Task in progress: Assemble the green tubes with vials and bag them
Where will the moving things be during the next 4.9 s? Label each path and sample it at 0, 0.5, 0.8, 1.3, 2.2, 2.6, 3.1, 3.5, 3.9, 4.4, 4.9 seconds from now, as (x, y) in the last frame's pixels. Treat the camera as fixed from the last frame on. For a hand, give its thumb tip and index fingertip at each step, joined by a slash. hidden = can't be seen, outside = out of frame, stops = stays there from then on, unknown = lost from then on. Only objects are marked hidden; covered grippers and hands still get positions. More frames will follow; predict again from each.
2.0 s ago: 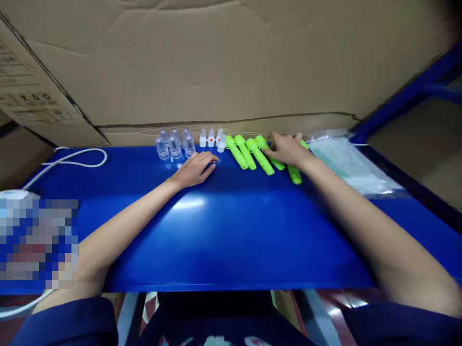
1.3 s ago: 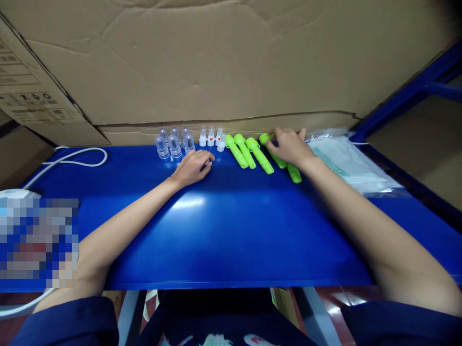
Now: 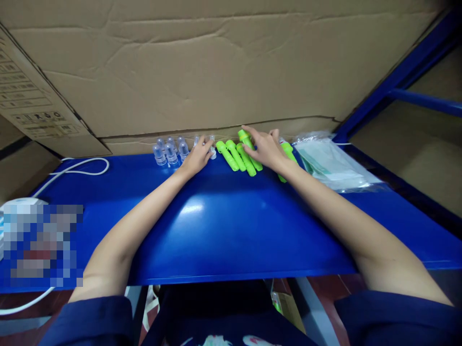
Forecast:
green tube: (250, 151) (242, 150) (240, 156) (238, 156) (224, 158) (221, 162) stops
small white vial with red dot: (212, 149) (216, 145) (219, 147) (217, 146) (203, 153) (201, 156) (203, 159) stops
left hand: (211, 153)/(216, 147) (215, 141)/(215, 136) (220, 142)/(217, 138) (219, 137)/(218, 141) (208, 148)/(203, 149) (207, 152)/(201, 153) (208, 155)/(207, 153) (206, 153)/(206, 151) (205, 150)/(207, 154) (204, 150)/(206, 154) (208, 154)/(206, 158)
right hand: (244, 144)/(242, 127) (245, 153)/(232, 137) (240, 154)/(226, 138) (237, 154)/(224, 139) (224, 161)/(217, 149) (223, 163)/(216, 152) (219, 168)/(215, 155) (220, 168)/(211, 156) (226, 170)/(204, 161) stops

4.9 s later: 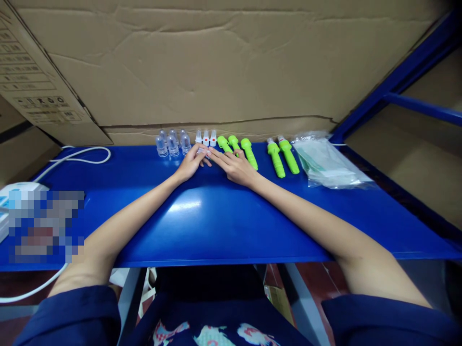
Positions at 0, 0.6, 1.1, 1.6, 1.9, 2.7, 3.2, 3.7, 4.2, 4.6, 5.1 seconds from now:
green tube: (222, 160) (219, 160) (219, 162) (220, 162) (220, 162) (220, 162) (218, 164) (217, 163) (255, 146) (271, 153) (264, 161)
small white vial with red dot: (206, 152) (205, 153) (206, 153) (207, 153) (208, 154) (208, 154) (207, 153) (208, 153) (266, 113) (266, 127) (257, 140)
left hand: (210, 147)/(208, 152) (211, 148)/(208, 151) (209, 146)/(209, 152) (203, 141)/(209, 151) (209, 147)/(209, 153) (208, 146)/(208, 153) (212, 148)/(209, 154) (208, 144)/(208, 146) stops
right hand: (228, 164)/(206, 153) (222, 164)/(207, 154) (224, 163)/(205, 154) (225, 164)/(205, 160) (226, 164)/(203, 158) (225, 164)/(205, 155) (223, 164)/(207, 153) (223, 163)/(207, 155) (254, 131)/(264, 110) (261, 140)/(266, 128) (254, 145)/(260, 140)

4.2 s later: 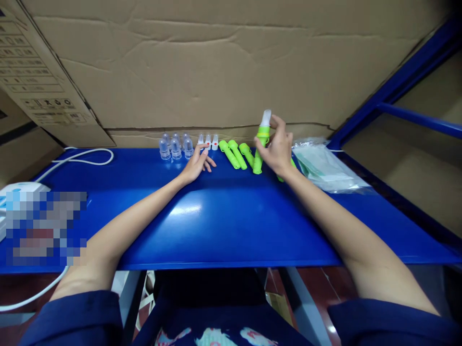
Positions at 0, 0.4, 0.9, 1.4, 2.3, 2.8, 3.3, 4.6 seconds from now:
green tube: (261, 149) (274, 157) (267, 165) (272, 158) stops
small white vial with red dot: (266, 119) (266, 132) (258, 145) stops
green tube with white vial tip: (280, 177) (280, 177) (280, 177) (280, 177) (280, 177) (275, 163) (274, 163) (277, 158)
left hand: (209, 146)/(210, 148) (210, 147)/(212, 152) (210, 148)/(214, 155) (210, 148)/(214, 156) (211, 149)/(215, 157) (211, 150)/(215, 158) (211, 151)/(215, 159) (214, 154)/(218, 151)
right hand: (256, 136)/(265, 116) (262, 145)/(267, 133) (255, 150)/(260, 145) (276, 148)/(277, 149) (270, 153)/(275, 144) (267, 147)/(269, 143) (266, 146)/(268, 143) (241, 156)/(236, 146)

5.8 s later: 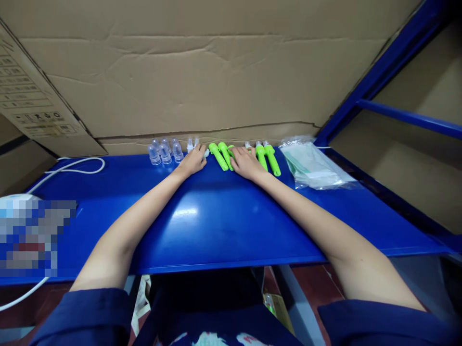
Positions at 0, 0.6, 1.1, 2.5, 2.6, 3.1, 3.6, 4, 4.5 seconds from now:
green tube: (233, 154) (237, 163) (239, 166) (226, 164) (226, 164) (225, 165) (221, 168) (216, 170) (216, 172)
small white vial with red dot: (206, 152) (201, 169) (200, 164) (199, 168) (198, 168) (197, 169) stops
left hand: (204, 159)/(206, 152) (198, 173)/(200, 168) (195, 168)/(206, 158) (199, 172)/(204, 162) (199, 172)/(203, 162) (200, 173)/(202, 163) (203, 178)/(204, 164) stops
right hand: (231, 158)/(228, 151) (232, 159)/(231, 149) (231, 163)/(230, 151) (223, 169)/(207, 167) (223, 169)/(207, 167) (221, 170)/(206, 168) (216, 175)/(202, 172) (215, 175)/(202, 171) (212, 176)/(203, 169)

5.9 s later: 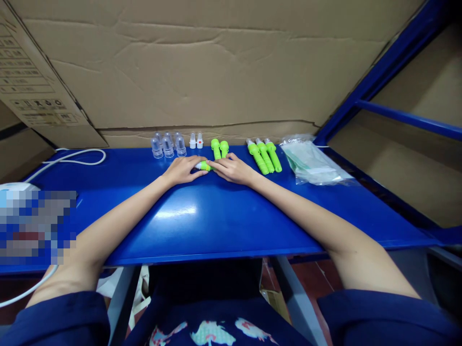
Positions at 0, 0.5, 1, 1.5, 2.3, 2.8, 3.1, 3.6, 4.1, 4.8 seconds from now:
green tube: (218, 167) (217, 167) (218, 167) (217, 167) (215, 170) (213, 166) (208, 160) (234, 158) stops
small white vial with red dot: (199, 165) (200, 165) (199, 165) (199, 165) (200, 167) (201, 162) (212, 143) (242, 135) (238, 144) (236, 143)
left hand: (207, 172)/(207, 161) (206, 170)/(206, 161) (206, 170)/(207, 161) (204, 168)/(206, 160) (204, 173)/(208, 155) (207, 170)/(203, 148) (202, 161)/(199, 144) (202, 161)/(200, 148) stops
right hand: (214, 170)/(206, 163) (215, 170)/(206, 163) (215, 170)/(207, 164) (215, 170)/(206, 163) (213, 173)/(198, 168) (212, 172)/(201, 164) (221, 159)/(214, 146) (239, 146)/(241, 136) (237, 152)/(237, 145) (238, 144)/(239, 142)

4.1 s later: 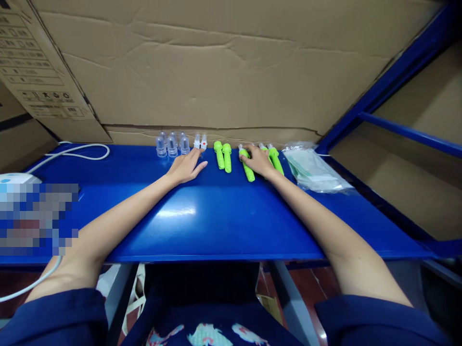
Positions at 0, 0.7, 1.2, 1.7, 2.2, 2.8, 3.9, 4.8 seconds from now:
left hand: (206, 162)/(204, 151) (206, 162)/(203, 152) (205, 162)/(203, 154) (206, 162)/(203, 155) (206, 163)/(204, 155) (206, 163)/(204, 157) (206, 143)/(208, 135) (205, 138)/(207, 135)
right hand: (240, 155)/(241, 148) (242, 147)/(242, 145) (251, 152)/(250, 149) (227, 150)/(226, 143) (224, 150)/(227, 146) (218, 145)/(220, 145) (220, 147)/(221, 148) (222, 147)/(221, 147)

